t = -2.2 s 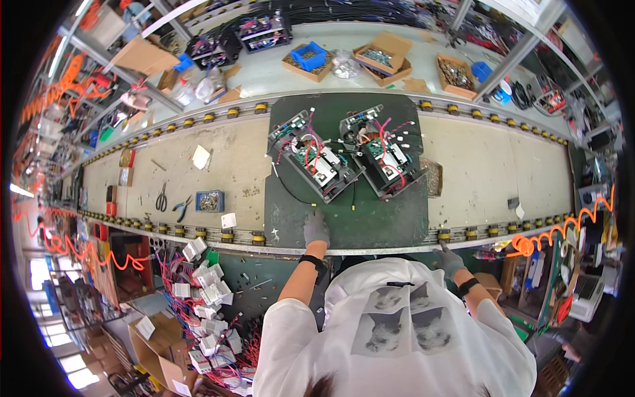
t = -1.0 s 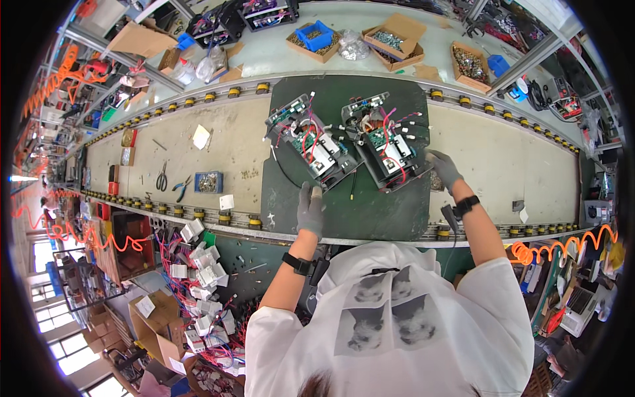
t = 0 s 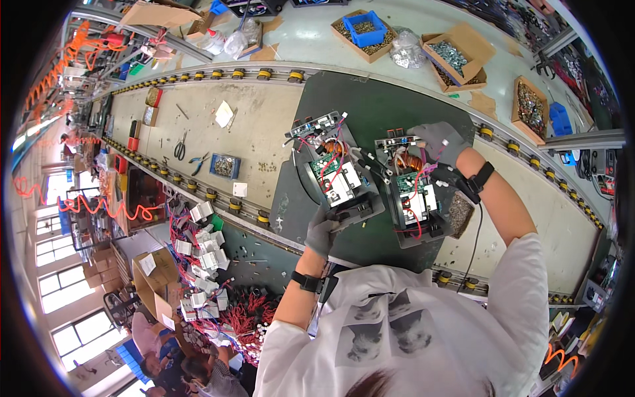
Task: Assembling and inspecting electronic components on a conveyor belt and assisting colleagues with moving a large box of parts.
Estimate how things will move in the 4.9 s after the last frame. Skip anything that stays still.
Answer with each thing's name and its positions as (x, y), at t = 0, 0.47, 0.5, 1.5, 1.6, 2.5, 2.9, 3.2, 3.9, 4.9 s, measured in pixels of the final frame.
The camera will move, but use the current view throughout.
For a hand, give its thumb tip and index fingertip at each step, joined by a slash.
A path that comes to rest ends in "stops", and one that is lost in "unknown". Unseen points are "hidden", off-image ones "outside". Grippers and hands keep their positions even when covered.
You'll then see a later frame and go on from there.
open electronic chassis with circuit boards and wires: (412, 189) (434, 188) (434, 188) (434, 201) (428, 213) (432, 222) stops
left hand: (336, 225)/(337, 199) (327, 214)/(329, 192) (326, 213)/(329, 191) (396, 248)/(397, 240) (392, 259)/(398, 254) (438, 220)/(437, 204) (421, 226)/(425, 217) (426, 238)/(427, 231) (431, 244)/(433, 237) (426, 247)/(429, 241)
right hand: (419, 145)/(414, 132) (464, 159)/(463, 142) (466, 160)/(465, 143) (464, 208)/(468, 193) (459, 208)/(460, 194) (465, 197)/(457, 196) (472, 193)/(463, 190) (452, 192)/(453, 193) (448, 193)/(448, 203) (441, 197)/(439, 199)

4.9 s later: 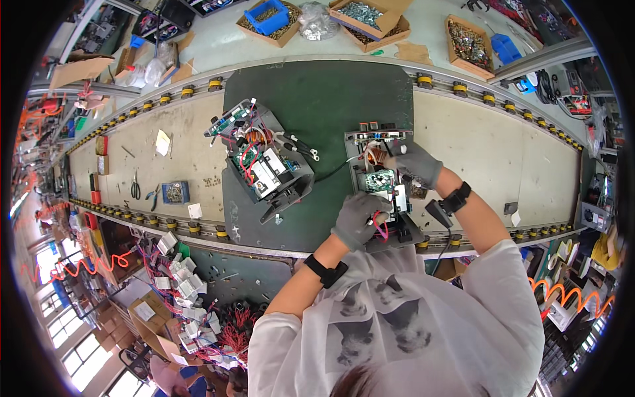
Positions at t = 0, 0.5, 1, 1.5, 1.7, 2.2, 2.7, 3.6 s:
open electronic chassis with circuit boards and wires: (382, 185) (382, 185) (381, 186) (381, 186) (382, 185) (389, 182) (391, 173) (392, 187)
left hand: (385, 216)/(386, 208) (385, 215)/(384, 198) (375, 209)/(374, 199) (349, 188)/(355, 176) (359, 158)/(349, 137) (372, 121)/(369, 114) (375, 108)/(364, 101) (377, 126)/(368, 118)
right hand: (387, 159)/(386, 161) (403, 164)/(397, 170) (405, 166)/(399, 164) (430, 142)/(423, 136) (415, 141)/(413, 133) (405, 140)/(407, 136) (409, 131)/(413, 128) (393, 153)/(401, 148)

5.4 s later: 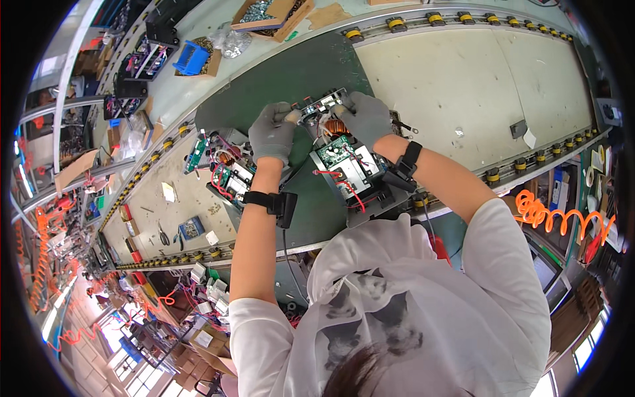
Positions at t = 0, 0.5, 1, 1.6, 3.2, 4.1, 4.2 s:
open electronic chassis with circuit boards and wires: (347, 159) (344, 146) (338, 135) (338, 135) hidden hidden hidden
left hand: (295, 114)/(286, 109) (303, 120)/(297, 100) (299, 226)/(288, 214) (322, 305)/(314, 301) (405, 350)/(404, 347) (359, 352)/(359, 350) (360, 349)/(357, 349)
right hand: (339, 110)/(348, 108) (359, 88)/(364, 77) (328, 68)/(336, 59) (214, 201)/(201, 177) (334, 370)/(328, 367) (313, 361)/(307, 367) (317, 364)/(311, 369)

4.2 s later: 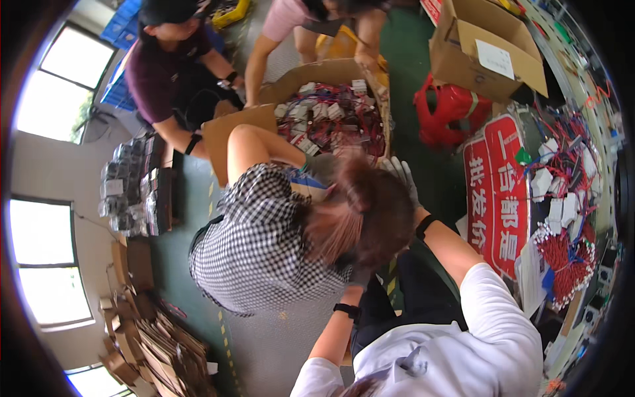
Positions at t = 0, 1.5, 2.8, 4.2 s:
large cardboard box of wired circuit breakers: (319, 121) (337, 160) (336, 158) (402, 151)
left hand: (371, 267)/(365, 259) (376, 217)/(367, 217) (329, 249)/(329, 249) (445, 223)/(446, 204)
right hand: (386, 182)/(382, 163) (396, 164)/(393, 162) (346, 250)/(345, 250) (465, 185)/(463, 186)

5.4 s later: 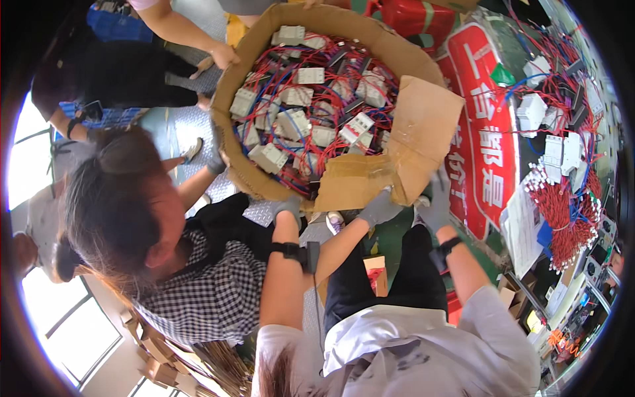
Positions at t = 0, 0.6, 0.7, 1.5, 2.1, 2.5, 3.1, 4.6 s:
large cardboard box of wired circuit breakers: (322, 111) (344, 105) (349, 106) (342, 96) (339, 99) (342, 105) (340, 111) (351, 133)
left hand: (292, 211)/(285, 210) (294, 206)/(287, 204) (299, 205)/(292, 203) (361, 184)/(355, 190) (321, 167)/(305, 172) (298, 170)/(284, 170) unknown
right hand: (416, 199)/(433, 173) (416, 136)/(420, 136) (418, 136)/(423, 136) (442, 153)/(442, 149) (440, 159)/(442, 153) (428, 168)/(433, 162) (431, 176)/(434, 168) (450, 203)/(458, 191)

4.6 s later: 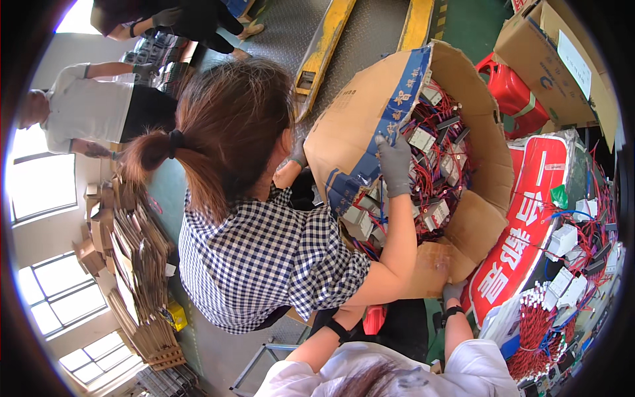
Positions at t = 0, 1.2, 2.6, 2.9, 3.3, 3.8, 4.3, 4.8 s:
large cardboard box of wired circuit breakers: (412, 169) (387, 153) (387, 153) (387, 153) (387, 153) (387, 153) hidden hidden
right hand: (448, 282)/(461, 276) (421, 314)/(429, 308) outside outside (483, 383)/(484, 378) (474, 363)/(475, 359) (451, 334)/(449, 332) (444, 327)/(443, 327)

